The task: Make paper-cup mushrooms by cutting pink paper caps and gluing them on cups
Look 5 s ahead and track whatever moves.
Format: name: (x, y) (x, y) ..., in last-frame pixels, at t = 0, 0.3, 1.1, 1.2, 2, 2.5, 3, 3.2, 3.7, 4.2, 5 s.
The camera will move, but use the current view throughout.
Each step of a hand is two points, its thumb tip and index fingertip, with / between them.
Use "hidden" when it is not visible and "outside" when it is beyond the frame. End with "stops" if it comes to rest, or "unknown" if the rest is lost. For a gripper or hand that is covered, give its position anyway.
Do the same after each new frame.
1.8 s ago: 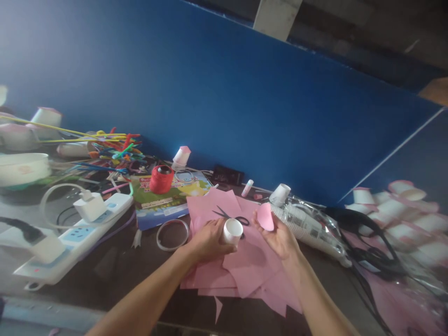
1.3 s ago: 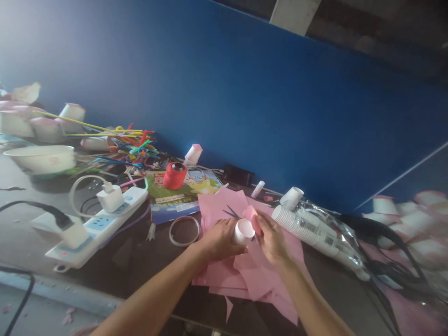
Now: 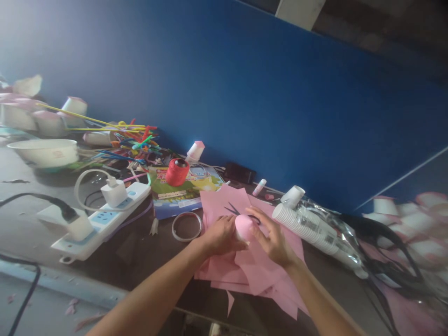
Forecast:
white paper cup: (242, 236) (241, 235) (241, 235) (241, 234) (240, 234) (240, 234) (240, 234) (239, 234) (242, 237) (241, 235) (236, 208)
pink paper cone cap: (244, 225) (244, 223) (244, 223) (244, 223) (243, 222) (243, 222) (243, 221) (242, 221) (247, 227) (244, 224) (228, 192)
left hand: (245, 247)/(243, 222) (245, 247)/(242, 228) (244, 247)/(243, 228) (245, 247)/(242, 227) (247, 247)/(242, 227) (246, 248)/(240, 229) (246, 249)/(242, 230) (247, 248)/(240, 233) (247, 250)/(242, 225) (246, 248)/(242, 228) (231, 203)/(241, 206)
right hand: (253, 227)/(248, 209) (243, 223)/(241, 205) (240, 228)/(238, 211) (242, 228)/(240, 209) (240, 225)/(239, 212) (240, 225)/(238, 212) (237, 219)/(240, 207) (236, 222)/(241, 206) (250, 214)/(249, 201) (243, 223)/(241, 212) (285, 212)/(268, 212)

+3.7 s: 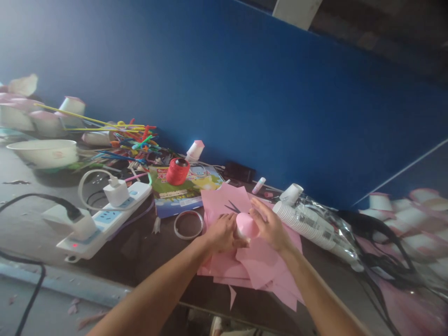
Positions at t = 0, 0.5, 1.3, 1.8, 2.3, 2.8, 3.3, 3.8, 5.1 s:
white paper cup: (242, 234) (241, 232) (237, 206) (234, 206) (234, 208) (247, 227) (249, 227) (245, 221) (241, 219)
pink paper cone cap: (246, 224) (244, 221) (228, 190) (227, 190) (231, 191) (248, 207) (248, 209) (246, 204) (246, 202)
left hand: (247, 246)/(242, 223) (246, 245)/(242, 225) (231, 201)/(241, 204) (224, 195)/(238, 205) (223, 194)/(241, 209) (246, 221)/(253, 223) (251, 227)/(257, 224) (239, 208)/(251, 218) (234, 201)/(249, 214)
right hand: (250, 212)/(249, 199) (243, 221)/(241, 210) (283, 210)/(267, 210) (262, 222)/(254, 213) (265, 226)/(253, 216) (292, 211)/(272, 204) (284, 209)/(274, 205) (276, 198)/(258, 190) (273, 203)/(254, 197)

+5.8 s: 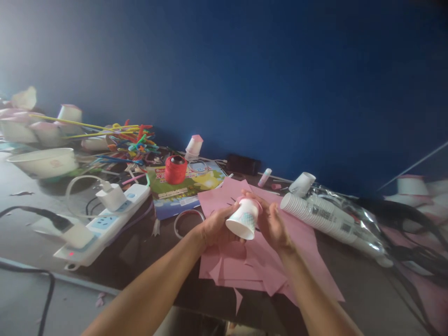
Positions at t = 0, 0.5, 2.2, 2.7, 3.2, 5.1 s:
white paper cup: (244, 219) (246, 218) (111, 152) (165, 179) (221, 206) hidden
pink paper cone cap: (249, 200) (248, 199) (108, 134) (167, 156) (225, 177) (207, 198)
left hand: (237, 201)/(254, 215) (238, 203)/(255, 214) (127, 144)/(127, 141) unknown
right hand: (271, 200)/(258, 196) (289, 202)/(262, 186) (283, 200)/(263, 191) (281, 200)/(261, 193) (287, 199)/(265, 189) (214, 202)/(203, 193)

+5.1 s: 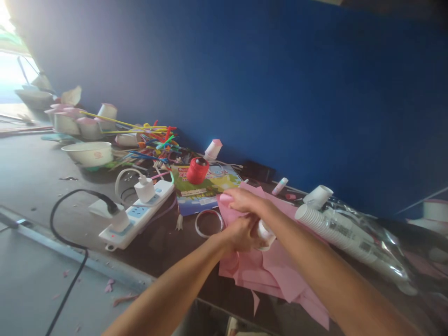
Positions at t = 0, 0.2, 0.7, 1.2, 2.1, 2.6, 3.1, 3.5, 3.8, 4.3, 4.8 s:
pink paper cone cap: (226, 199) (261, 182) (283, 215) (267, 216) (263, 218) (263, 219) (263, 217) (265, 217) (265, 215) (266, 222) (266, 222)
right hand: (232, 204)/(223, 194) (258, 189)/(254, 174) (280, 223)/(275, 202) (269, 224)/(261, 203) (259, 221)/(255, 206) (259, 222)/(254, 206) (258, 223)/(262, 196) (258, 223)/(263, 196) (263, 222)/(264, 197) (274, 207)/(266, 210) (269, 208)/(265, 210)

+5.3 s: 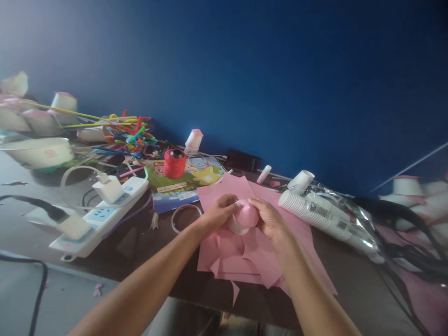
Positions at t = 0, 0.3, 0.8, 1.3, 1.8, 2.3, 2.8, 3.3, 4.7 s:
left hand: (243, 203)/(241, 197) (243, 204)/(243, 195) (245, 212)/(246, 200) (248, 220)/(246, 201) (246, 219)/(247, 200) (247, 219)/(245, 204) (248, 229)/(246, 207) (246, 230)/(245, 200) (242, 203)/(242, 204)
right hand: (248, 198)/(247, 200) (248, 198)/(250, 199) (250, 198)/(250, 202) (256, 208)/(248, 201) (250, 219)/(246, 194) (246, 219)/(240, 198) stops

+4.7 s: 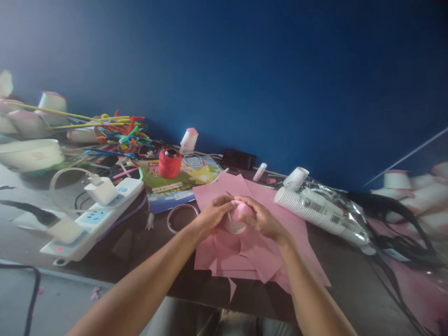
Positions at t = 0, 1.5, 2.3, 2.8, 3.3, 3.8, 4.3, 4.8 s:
white paper cup: (236, 220) (236, 221) (237, 221) (237, 219) (240, 207) (242, 208) (236, 210) (234, 207)
pink paper cone cap: (242, 211) (243, 211) (243, 211) (242, 209) (251, 197) (249, 196) (242, 198) (241, 196)
left hand: (237, 202)/(238, 202) (237, 202)/(237, 204) (237, 203)/(236, 205) (230, 201)/(232, 195) (242, 213)/(240, 199) (235, 198)/(238, 202) (231, 196)/(232, 204) (226, 191)/(235, 200)
right hand: (239, 217)/(235, 199) (239, 217)/(236, 199) (240, 217)/(236, 199) (243, 213)/(238, 195) (268, 191)/(244, 188) (263, 198)/(249, 182) (250, 204)/(243, 187) (249, 206)/(245, 185)

